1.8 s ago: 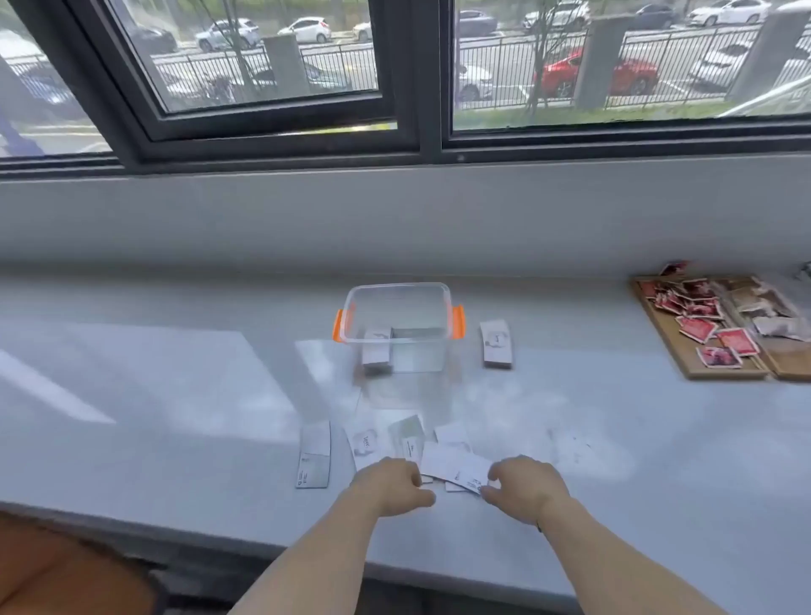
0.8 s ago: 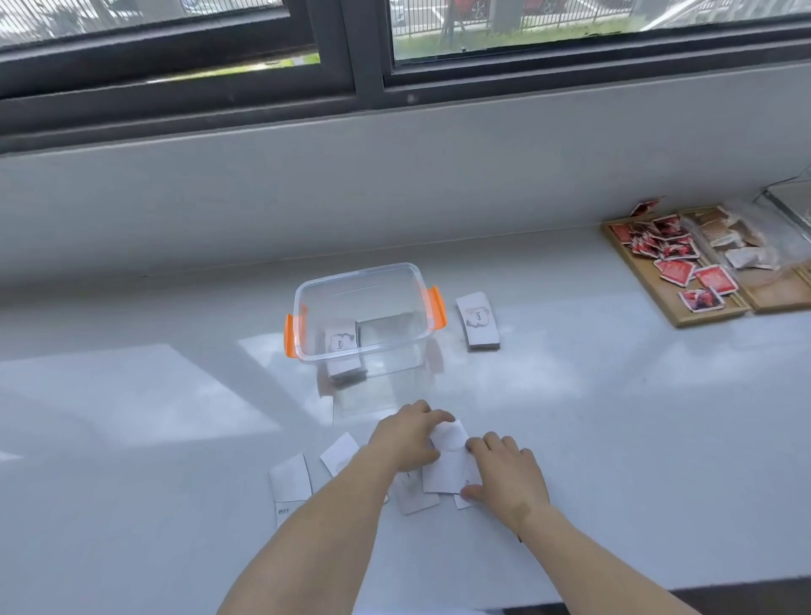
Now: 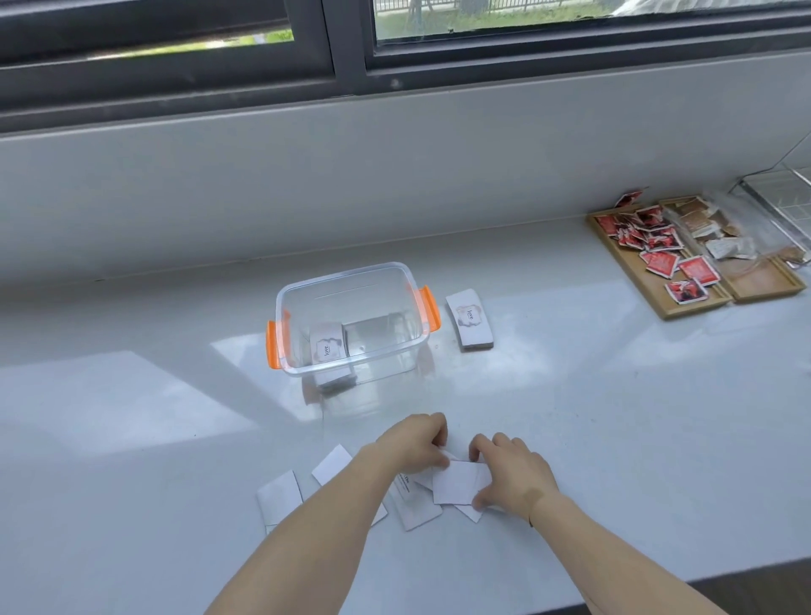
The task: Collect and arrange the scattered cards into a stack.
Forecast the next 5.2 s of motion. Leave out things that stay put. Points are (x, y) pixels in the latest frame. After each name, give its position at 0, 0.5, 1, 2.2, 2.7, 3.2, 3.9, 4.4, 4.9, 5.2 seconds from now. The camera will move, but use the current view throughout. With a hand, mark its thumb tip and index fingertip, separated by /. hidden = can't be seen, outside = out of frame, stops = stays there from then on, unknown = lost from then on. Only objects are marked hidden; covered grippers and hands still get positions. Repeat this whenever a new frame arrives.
stack of white cards: (461, 483) (468, 430) (465, 450) (456, 446) (457, 447) (461, 447) (445, 438) (435, 442) stops
grey and white card: (412, 500) (412, 500) (412, 500) (418, 491) (393, 425) hidden hidden hidden hidden hidden
white card with love emblem: (337, 470) (337, 470) (337, 470) (337, 470) (337, 470) (337, 470) (337, 470) (352, 493) (369, 428) hidden
left hand: (442, 461)/(439, 443) (422, 431)/(462, 427) (455, 462)/(462, 448) (393, 483)/(414, 447) (363, 420)/(369, 419) (433, 462)/(459, 440) (422, 465)/(439, 428) (330, 495)/(347, 460) (339, 429)/(350, 417) (402, 453)/(431, 426)
right hand: (478, 498)/(476, 457) (477, 456)/(487, 445) (466, 449)/(475, 444) (484, 460)/(480, 453) (465, 463)/(469, 425) (476, 467)/(472, 435) (456, 458)/(456, 443) (450, 455)/(448, 431) (444, 457)/(445, 413) (443, 456)/(445, 411)

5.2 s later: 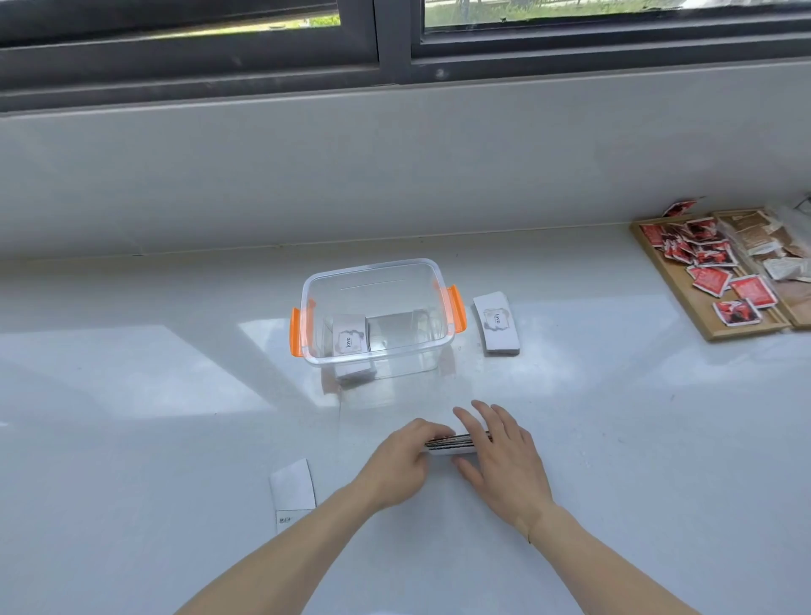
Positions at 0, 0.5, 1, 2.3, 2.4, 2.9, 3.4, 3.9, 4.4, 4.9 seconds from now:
stack of white cards: (454, 444) (456, 444) (448, 445) (448, 441) (448, 444) (459, 442) (458, 424) (469, 434) (473, 436) (466, 429)
white and pale green card: (294, 500) (294, 500) (294, 500) (411, 436) hidden hidden hidden hidden hidden hidden
left hand: (416, 454)/(448, 430) (436, 467)/(458, 434) (314, 492)/(350, 452) (404, 436)/(425, 427) (408, 447)/(438, 430) (440, 458)/(449, 436) (435, 429)/(448, 400) (455, 453)/(461, 397) (460, 473)/(465, 408) (457, 447)/(443, 400)
right hand: (458, 461)/(463, 415) (463, 464)/(472, 443) (462, 457)/(466, 439) (459, 453)/(461, 416) (459, 453)/(461, 416) (462, 453)/(465, 434) (455, 439)/(458, 423) (455, 441)/(459, 424) (453, 438)/(460, 424) (472, 438)/(479, 427)

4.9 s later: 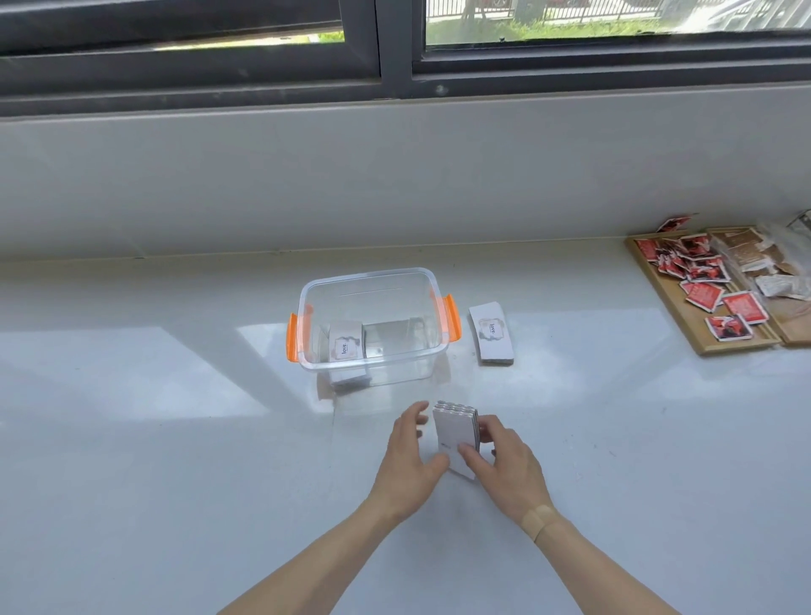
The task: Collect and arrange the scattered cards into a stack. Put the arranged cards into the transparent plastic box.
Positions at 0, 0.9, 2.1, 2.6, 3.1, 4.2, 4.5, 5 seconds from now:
stack of white cards: (457, 437) (505, 353) (493, 330) (505, 398) (425, 491) (377, 470) (377, 469) (385, 467)
left hand: (448, 455)/(435, 408) (488, 352)/(491, 345) (481, 338)/(490, 341) (487, 416)/(480, 410) (418, 513)/(417, 478) (350, 501)/(331, 423) (338, 489)/(295, 427) (338, 442)/(335, 418)
right hand: (463, 446)/(470, 435) (517, 354)/(512, 336) (490, 337)/(505, 329) (510, 419)/(507, 384) (459, 497)/(422, 468) (389, 494)/(389, 466) (389, 488)/(387, 459) (395, 493)/(394, 462)

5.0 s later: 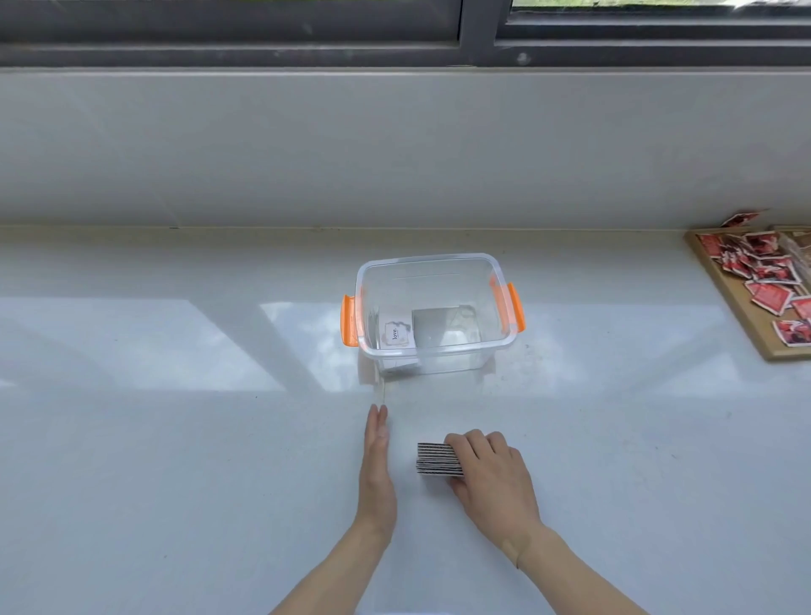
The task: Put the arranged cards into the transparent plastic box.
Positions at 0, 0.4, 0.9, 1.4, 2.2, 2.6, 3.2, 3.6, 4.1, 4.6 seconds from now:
stack of white cards: (441, 459) (447, 459) (475, 459) (473, 459) (451, 450) (467, 455) (461, 453) (476, 462) (459, 450) (460, 456)
left hand: (397, 432)/(391, 407) (451, 484)/(442, 416) (449, 482)/(460, 435) (447, 480)/(457, 435) (436, 465)/(439, 424) (452, 464)/(468, 428) (470, 500)/(455, 420) (474, 514)/(469, 433) (450, 477)/(425, 406) (442, 453)/(440, 426)
right hand: (452, 487)/(451, 455) (461, 492)/(453, 454) (539, 467)/(554, 407) (499, 495)/(517, 437) (461, 468)/(462, 439) (455, 473)/(465, 442) (445, 471)/(456, 441) (445, 469)/(454, 436) (455, 463)/(464, 434) (458, 445)/(456, 417)

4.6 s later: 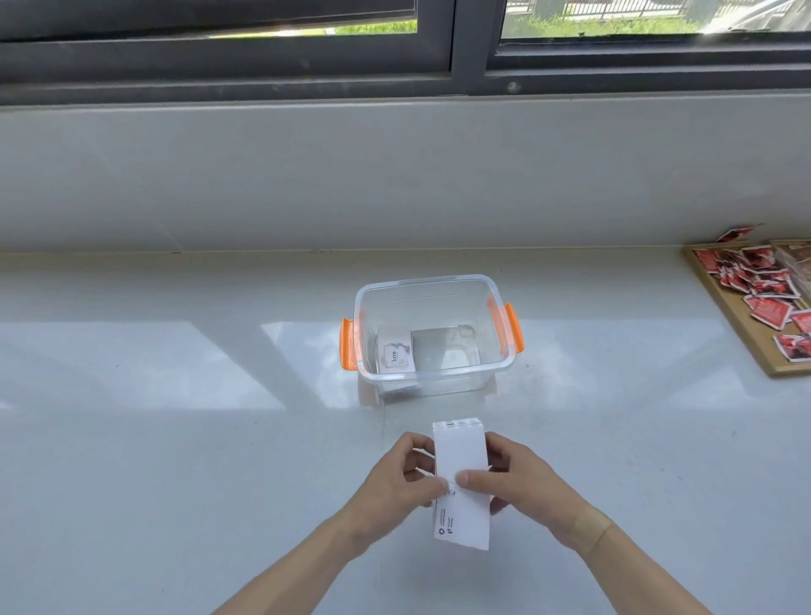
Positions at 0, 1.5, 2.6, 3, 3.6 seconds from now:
stack of white cards: (461, 483) (466, 344) (466, 350) stops
left hand: (443, 481)/(441, 452) (455, 342)/(452, 343) (454, 353)/(440, 353) (462, 347)/(435, 352) (451, 337)/(434, 328)
right hand: (459, 473)/(457, 443) (476, 306)/(476, 276) (476, 310)/(479, 275) (475, 311)/(478, 276) (478, 316)/(480, 295)

